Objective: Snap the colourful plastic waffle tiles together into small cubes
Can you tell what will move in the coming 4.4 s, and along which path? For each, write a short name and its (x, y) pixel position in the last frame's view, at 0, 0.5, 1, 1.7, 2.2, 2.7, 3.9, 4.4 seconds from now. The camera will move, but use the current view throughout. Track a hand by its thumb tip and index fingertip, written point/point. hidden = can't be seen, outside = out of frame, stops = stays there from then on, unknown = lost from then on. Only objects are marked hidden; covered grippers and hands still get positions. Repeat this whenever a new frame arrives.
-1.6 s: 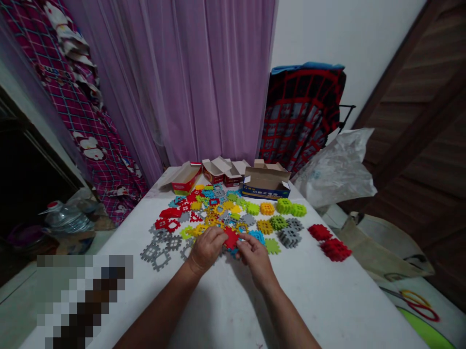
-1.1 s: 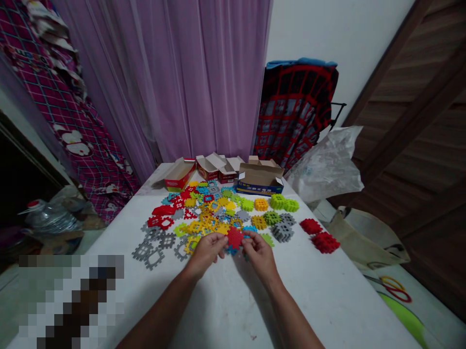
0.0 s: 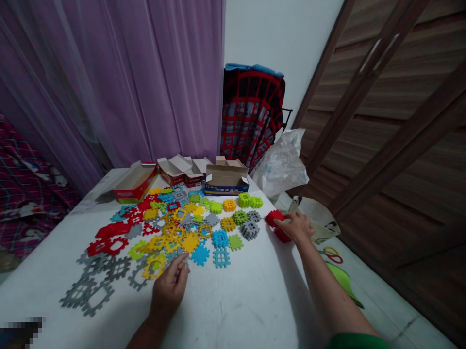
red open-frame waffle tile: (115, 245) (115, 245) (115, 245) (115, 245) (115, 245) (115, 245) (158, 243) (184, 244)
red four-hole waffle tile: (98, 247) (98, 247) (98, 247) (98, 247) (98, 247) (98, 247) (157, 247) (183, 257)
flat red roof-shaped piece: (112, 230) (112, 230) (112, 230) (112, 230) (112, 230) (109, 224) (84, 239) (84, 239)
left hand: (185, 266)/(187, 257) (187, 266)/(190, 256) (187, 266)/(189, 256) (171, 261)/(176, 256) (112, 246)/(116, 236) (110, 229)/(105, 227) (152, 234)/(157, 231) (187, 240)/(186, 232)
right hand: (276, 218)/(283, 217) (273, 219)/(281, 219) (289, 222)/(287, 218) (257, 247)/(255, 244) (232, 246)/(229, 243) (230, 248)/(228, 245) (228, 249)/(225, 247) (217, 254)/(214, 248)

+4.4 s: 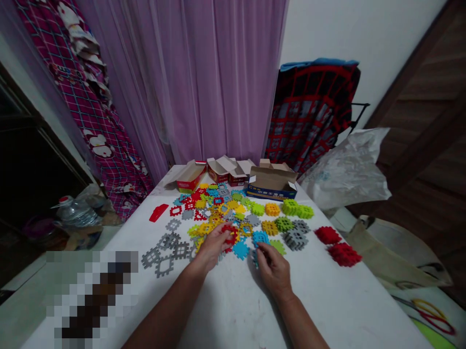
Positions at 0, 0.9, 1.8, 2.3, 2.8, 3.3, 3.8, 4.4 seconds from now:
red open-frame waffle tile: (229, 233) (250, 244) (256, 245) (255, 244) (258, 251) (256, 248) (262, 262) (301, 250)
left hand: (231, 230)/(230, 223) (248, 245)/(248, 238) (250, 242)/(248, 242) (252, 241)/(248, 239) (252, 245)/(249, 243) (255, 242)/(254, 238) (262, 251)/(259, 240) (242, 234)/(239, 227)
right hand: (259, 251)/(256, 244) (255, 251)/(250, 251) (259, 256)/(262, 240) (261, 256)/(263, 250) (266, 262)/(262, 242) (266, 262)/(264, 254) (272, 271)/(262, 248) (302, 262)/(311, 251)

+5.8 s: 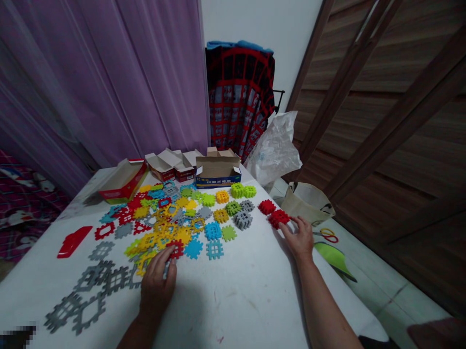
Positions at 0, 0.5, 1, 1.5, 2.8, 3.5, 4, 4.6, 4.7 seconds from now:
red four-hole waffle tile: (175, 249) (175, 249) (175, 249) (175, 249) (211, 251) (214, 248) (285, 217) (281, 216) (280, 216)
left hand: (172, 261)/(174, 247) (172, 260)/(175, 247) (167, 259)/(170, 249) (175, 257)/(170, 243) (201, 251)/(201, 259) (204, 247)/(205, 256) (190, 269)/(194, 264) stops
right hand: (280, 223)/(289, 219) (280, 223)/(288, 218) (291, 224)/(296, 219) (278, 229)/(279, 222) (218, 254)/(218, 243) (218, 260)/(221, 249) (290, 223)/(294, 224) (284, 223)/(290, 221) (284, 222)/(290, 221)

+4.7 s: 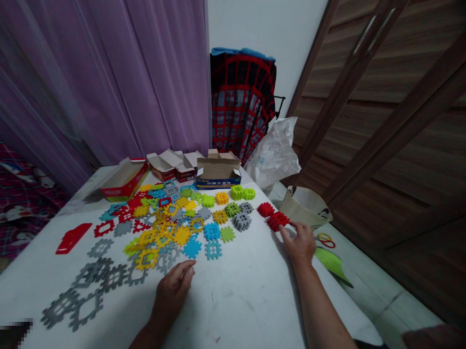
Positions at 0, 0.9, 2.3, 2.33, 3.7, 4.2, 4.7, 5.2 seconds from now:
red open-frame waffle tile: (165, 202) (165, 202) (165, 202) (165, 202) (165, 202) (164, 203) (160, 202) (189, 236)
left hand: (191, 270)/(195, 265) (190, 270)/(194, 264) (187, 263)/(192, 259) (187, 263)/(192, 259) (161, 232)/(165, 233) (162, 211)/(164, 208) (164, 205)/(162, 208) (180, 239)/(181, 243)
right hand: (282, 225)/(288, 224) (291, 232)/(285, 229) (265, 241)/(263, 237) (263, 242)/(260, 237) (219, 234)/(215, 228) (216, 239)/(211, 233) (215, 240)/(209, 233) (204, 244)/(204, 234)

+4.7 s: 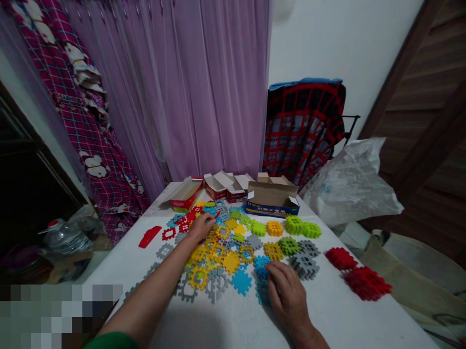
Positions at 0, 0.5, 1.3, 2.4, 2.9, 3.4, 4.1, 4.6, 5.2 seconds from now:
red open-frame waffle tile: (213, 218) (241, 262) (247, 271) (245, 278) (246, 278) (368, 263) (375, 278) (372, 279) (370, 279)
left hand: (217, 221)/(215, 224) (234, 264)/(232, 268) (239, 270)/(240, 274) (241, 271)/(239, 272) (240, 269)/(237, 274) (240, 271)/(241, 267) (239, 275)/(240, 270) stops
right hand: (271, 277)/(264, 267) (258, 277)/(256, 266) (255, 277)/(257, 278) (255, 280)/(257, 282) (251, 288)/(255, 268) (362, 274)/(375, 268) (379, 289)/(392, 284) (378, 289)/(391, 283) (405, 308)/(386, 295)

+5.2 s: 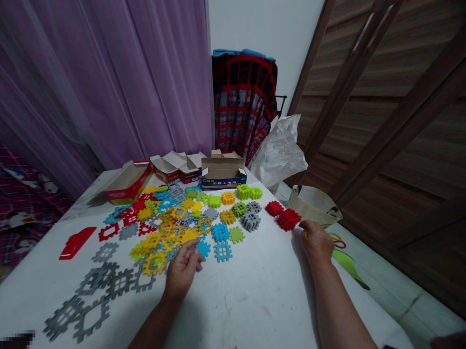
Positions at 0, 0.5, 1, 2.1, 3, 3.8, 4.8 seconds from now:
red four-hole waffle tile: hidden hidden (134, 206) (134, 206) hidden (163, 202) (201, 246)
left hand: (199, 248)/(199, 243) (199, 249)/(199, 244) (198, 249)/(203, 247) (141, 223)/(144, 222) (158, 202)/(153, 199) (155, 202)/(158, 204) (195, 249)/(194, 242)
right hand: (306, 229)/(298, 225) (305, 228)/(297, 224) (271, 228)/(266, 226) (215, 246)/(210, 242) (216, 245)/(212, 243) (214, 242)/(208, 238) (209, 258)/(209, 241)

